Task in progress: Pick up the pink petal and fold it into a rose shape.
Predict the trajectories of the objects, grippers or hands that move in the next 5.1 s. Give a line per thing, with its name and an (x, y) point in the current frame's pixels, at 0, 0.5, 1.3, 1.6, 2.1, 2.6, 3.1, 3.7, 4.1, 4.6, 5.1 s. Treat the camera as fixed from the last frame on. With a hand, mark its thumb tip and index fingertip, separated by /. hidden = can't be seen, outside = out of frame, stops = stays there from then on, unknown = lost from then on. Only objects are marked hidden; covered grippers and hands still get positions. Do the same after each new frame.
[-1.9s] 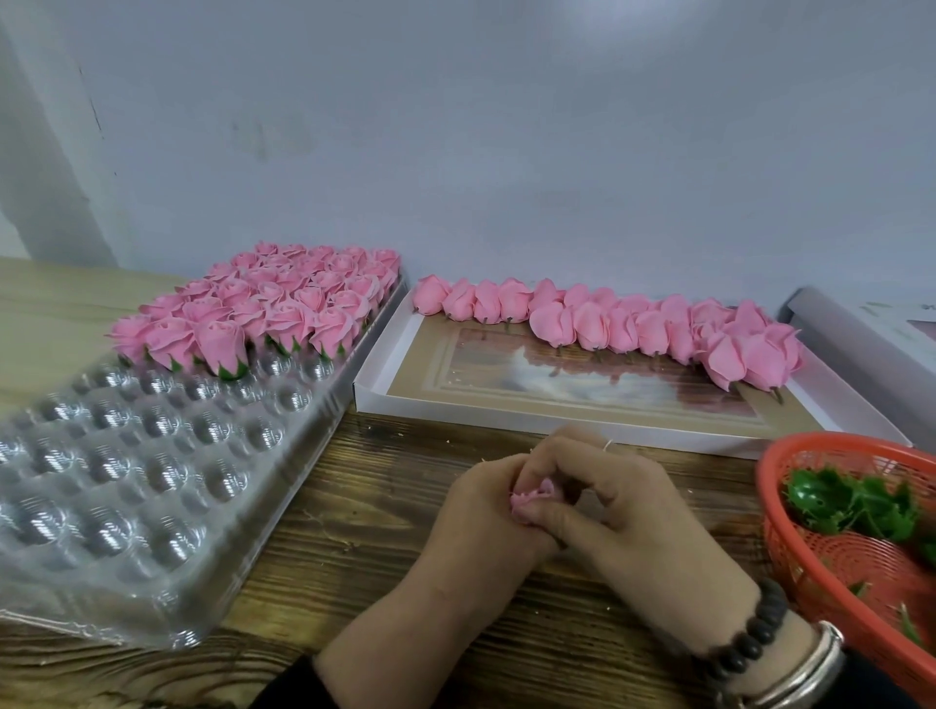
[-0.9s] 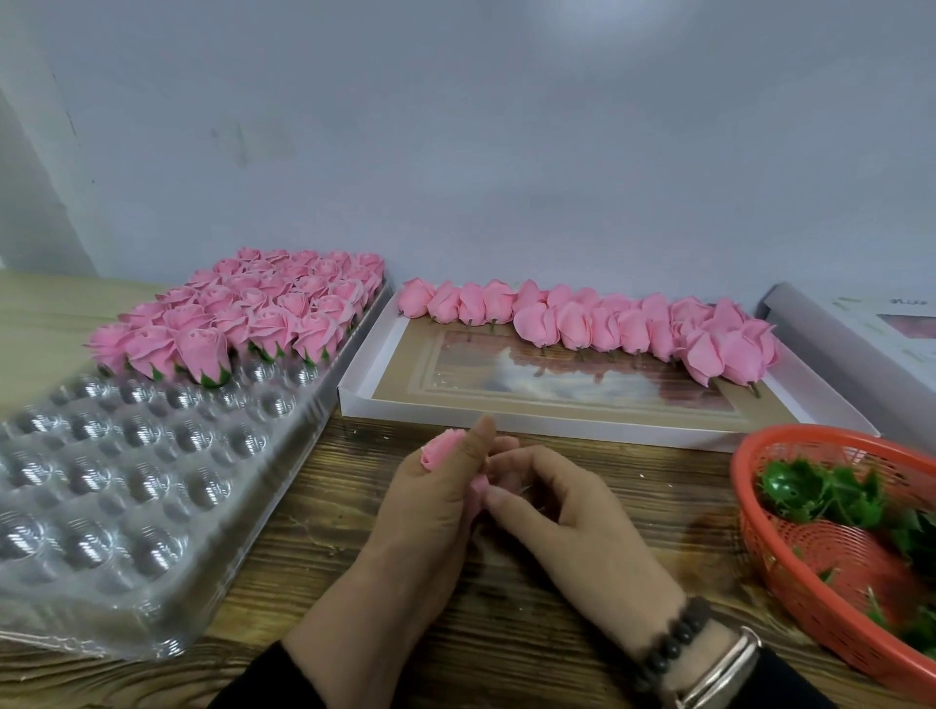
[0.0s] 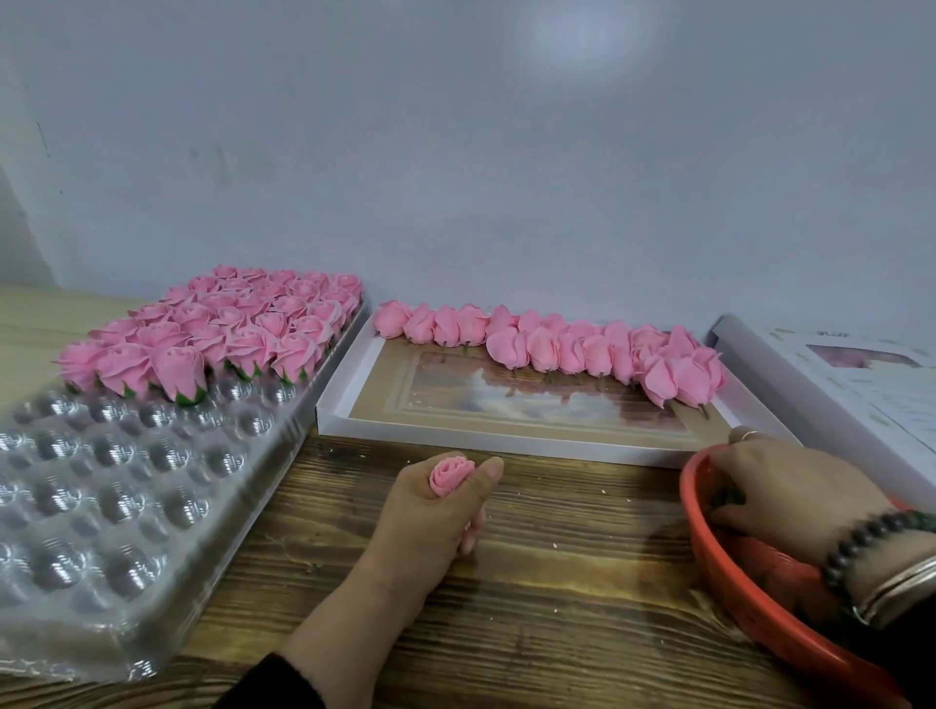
pink foam rose: (450, 475) (450, 474) (439, 470) (441, 473) (415, 460) (425, 466) (438, 471) (435, 472) (451, 468) (447, 460) (431, 461)
green plastic calyx: hidden hidden (498, 486) (501, 485) (477, 495) (469, 507) (475, 501) (456, 497) (483, 490) (459, 520) (466, 497)
left hand: (500, 463)/(482, 516) (501, 463)/(483, 515) (494, 460)/(475, 512) (483, 464)/(467, 510) (452, 420)/(467, 464) (444, 411)/(465, 474) (470, 431)/(478, 482) (438, 431)/(481, 443) (460, 421)/(505, 419) (507, 469)/(516, 462) (466, 444)/(501, 438)
right hand: (696, 491)/(703, 488) (716, 471)/(771, 490) (483, 517)/(501, 508) (478, 516)/(490, 454) (451, 528)/(454, 473) (443, 532)/(438, 481) (448, 528)/(440, 476) (441, 522)/(463, 468) (449, 516)/(466, 478) (461, 512)/(459, 482) (440, 515)/(467, 477)

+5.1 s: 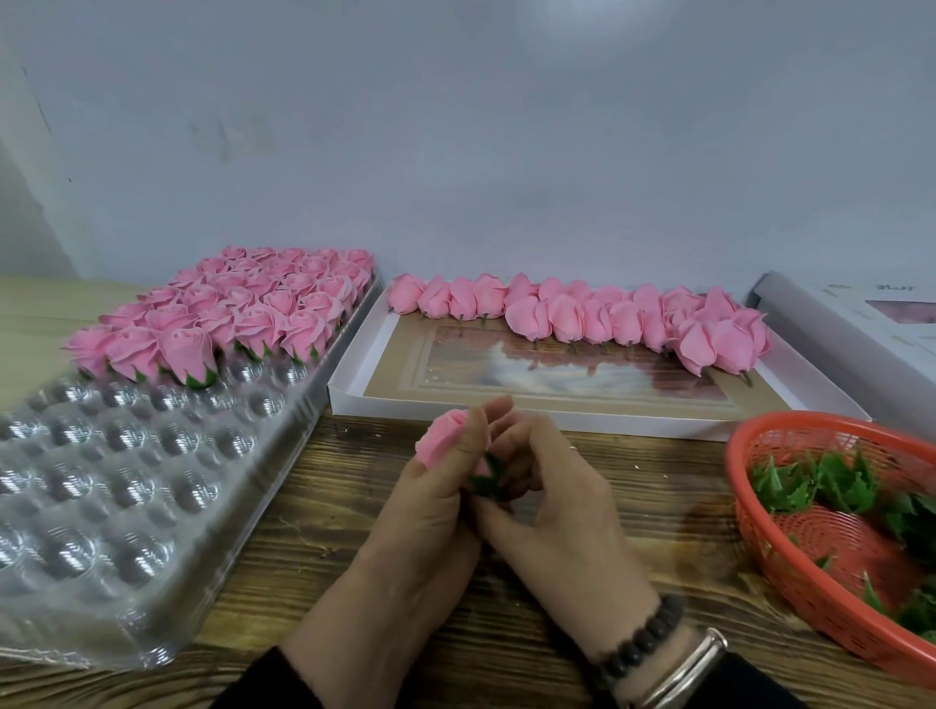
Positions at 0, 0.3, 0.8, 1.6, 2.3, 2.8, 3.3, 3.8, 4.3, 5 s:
pink foam rose: (446, 439) (453, 438) (455, 437) (502, 473) (502, 481) (506, 471) (507, 476) (509, 477) (511, 477) (518, 478)
green plastic calyx: (486, 477) (498, 477) (472, 508) hidden hidden hidden hidden hidden hidden hidden
left hand: (483, 419)/(522, 411) (498, 413)/(543, 421) (525, 435)/(530, 453) (535, 507)/(514, 382) (539, 519)/(553, 478) (552, 513)/(561, 469) (560, 510)/(567, 504) (561, 496)/(582, 478) (558, 490)/(573, 492) (540, 488)/(567, 494)
right hand: (459, 496)/(486, 455) (466, 504)/(486, 462) (456, 492)/(472, 493) (474, 495)/(461, 459) (471, 495)/(471, 487) (465, 501)/(477, 462) (504, 471)/(481, 460) (481, 449)/(440, 454) (455, 512)/(452, 433) (459, 486)/(436, 447)

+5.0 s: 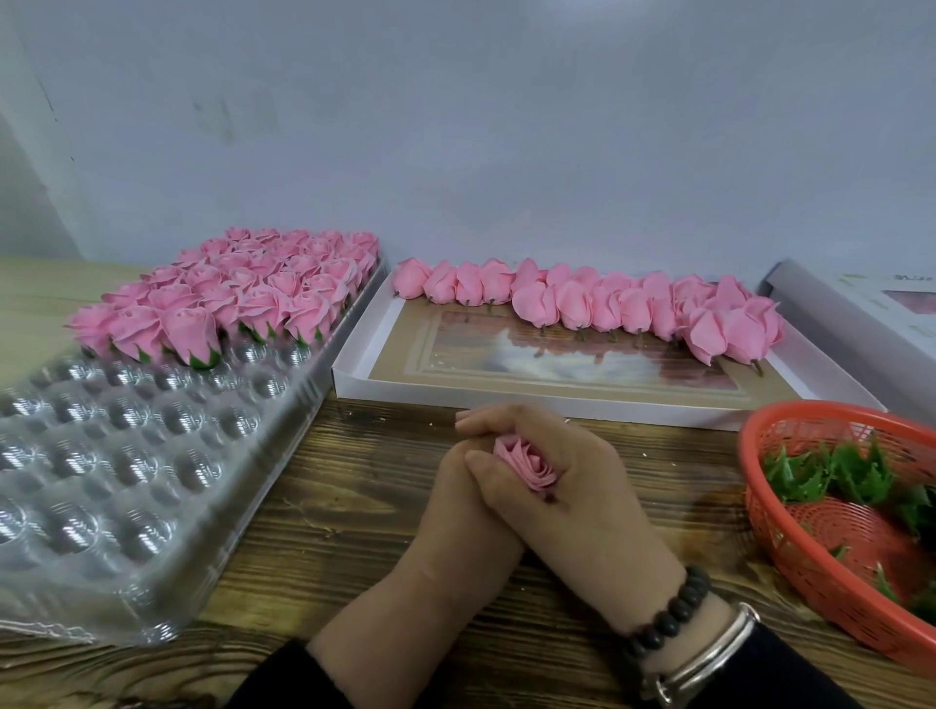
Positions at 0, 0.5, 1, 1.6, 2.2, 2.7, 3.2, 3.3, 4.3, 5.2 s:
pink foam rose: (525, 462) (545, 470) (536, 473) (528, 465) (519, 456) (518, 458) (516, 459) (530, 455) (510, 458) (538, 482)
left hand: (547, 473)/(575, 479) (570, 461)/(595, 458) (574, 496)/(579, 510) (577, 500)/(595, 456) (591, 463)/(591, 463) (599, 505)/(623, 472) (577, 472)/(582, 460) (582, 465)/(595, 464) (556, 462)/(566, 462) (560, 495)/(576, 485)
right hand: (465, 468)/(442, 429) (488, 426)/(446, 425) (468, 488)/(450, 420) (487, 436)/(450, 439) (475, 511)/(477, 385) (479, 453)/(445, 455) (475, 515)/(474, 395) (480, 463)/(472, 385) (482, 488)/(477, 387) (478, 465)/(435, 433)

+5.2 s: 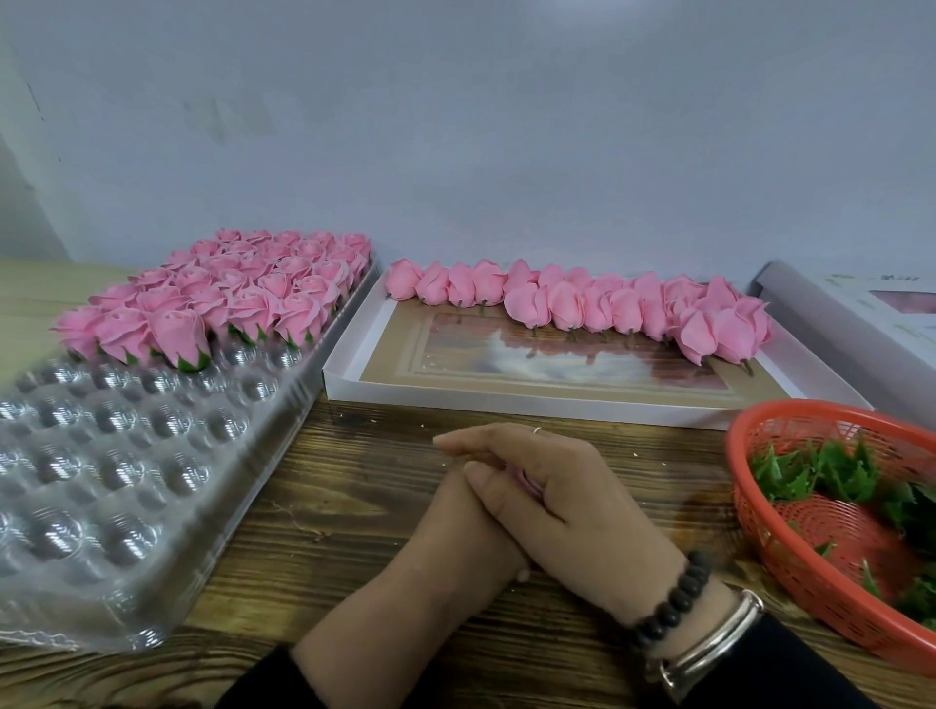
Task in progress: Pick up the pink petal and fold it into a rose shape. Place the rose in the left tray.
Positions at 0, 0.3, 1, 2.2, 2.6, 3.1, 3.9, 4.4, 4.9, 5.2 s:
pink foam rose: (528, 482) (484, 454) (488, 460) (532, 436) (529, 438) (523, 440) (243, 254) (230, 310) (241, 333) (243, 333)
left hand: (551, 496)/(565, 485) (518, 470)/(517, 480) (512, 465)/(520, 449) (545, 483)/(539, 403) (535, 469)/(537, 415) (526, 471)/(546, 409) (283, 278)/(256, 234) (246, 328)/(232, 300) (249, 352)/(232, 329) (246, 347)/(231, 329)
right hand: (467, 466)/(425, 434) (467, 467)/(458, 396) (465, 476)/(452, 446) (503, 450)/(502, 421) (490, 446)/(504, 434) (485, 450)/(500, 411) (504, 437)/(512, 402) (502, 444)/(503, 408) (498, 451)/(498, 411) (498, 452)/(498, 410)

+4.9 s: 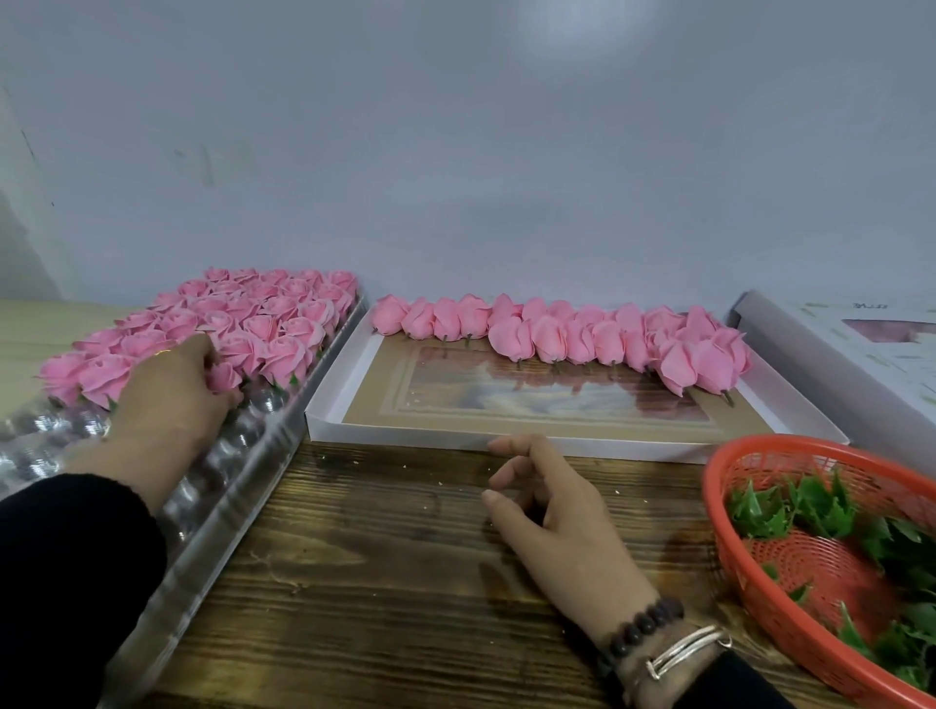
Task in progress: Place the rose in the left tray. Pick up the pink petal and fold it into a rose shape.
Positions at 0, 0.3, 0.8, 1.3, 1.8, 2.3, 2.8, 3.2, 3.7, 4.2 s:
pink foam rose with loose petals: (674, 367) (674, 367) (674, 367) (674, 367) (674, 367) (654, 350) (629, 334) (600, 315) (514, 448) (501, 480)
left hand: (232, 395)/(215, 372) (229, 389)/(214, 372) (466, 417)/(456, 469) (509, 463)/(521, 509) (511, 461)/(495, 528) (514, 464)/(486, 517) (512, 465)/(492, 507) (507, 449)/(500, 501) (465, 436)/(501, 453) (543, 529)/(513, 419)
right hand: (477, 495)/(476, 454) (477, 495)/(477, 453) (475, 493)/(475, 456) (494, 491)/(479, 473) (676, 326)/(669, 298) (638, 370)/(652, 334) (657, 343)/(660, 337) (584, 304)/(593, 299) (507, 447)/(514, 433) (487, 486)/(480, 457)

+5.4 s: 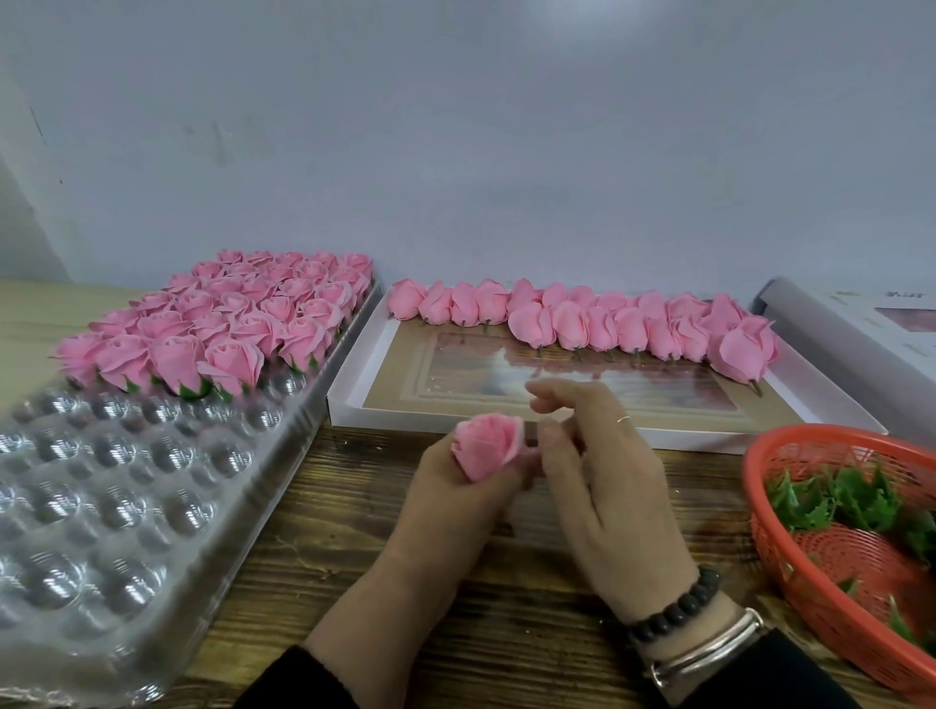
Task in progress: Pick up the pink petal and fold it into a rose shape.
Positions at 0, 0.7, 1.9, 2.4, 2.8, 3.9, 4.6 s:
pink foam rose with loose petals: (487, 444) (475, 461) (478, 460) (486, 462) (481, 451) (442, 436) (508, 454)
left hand: (552, 447)/(545, 457) (509, 408)/(533, 419) (453, 395)/(519, 433) (535, 426)/(557, 441) (553, 466)/(538, 432) (489, 427)/(487, 444) (549, 488)/(514, 418)
right hand: (535, 421)/(518, 391) (466, 486)/(466, 467) (477, 491)/(487, 460) (503, 444)/(499, 452) (577, 406)/(551, 388) (506, 435)/(521, 443) (503, 448)/(509, 446)

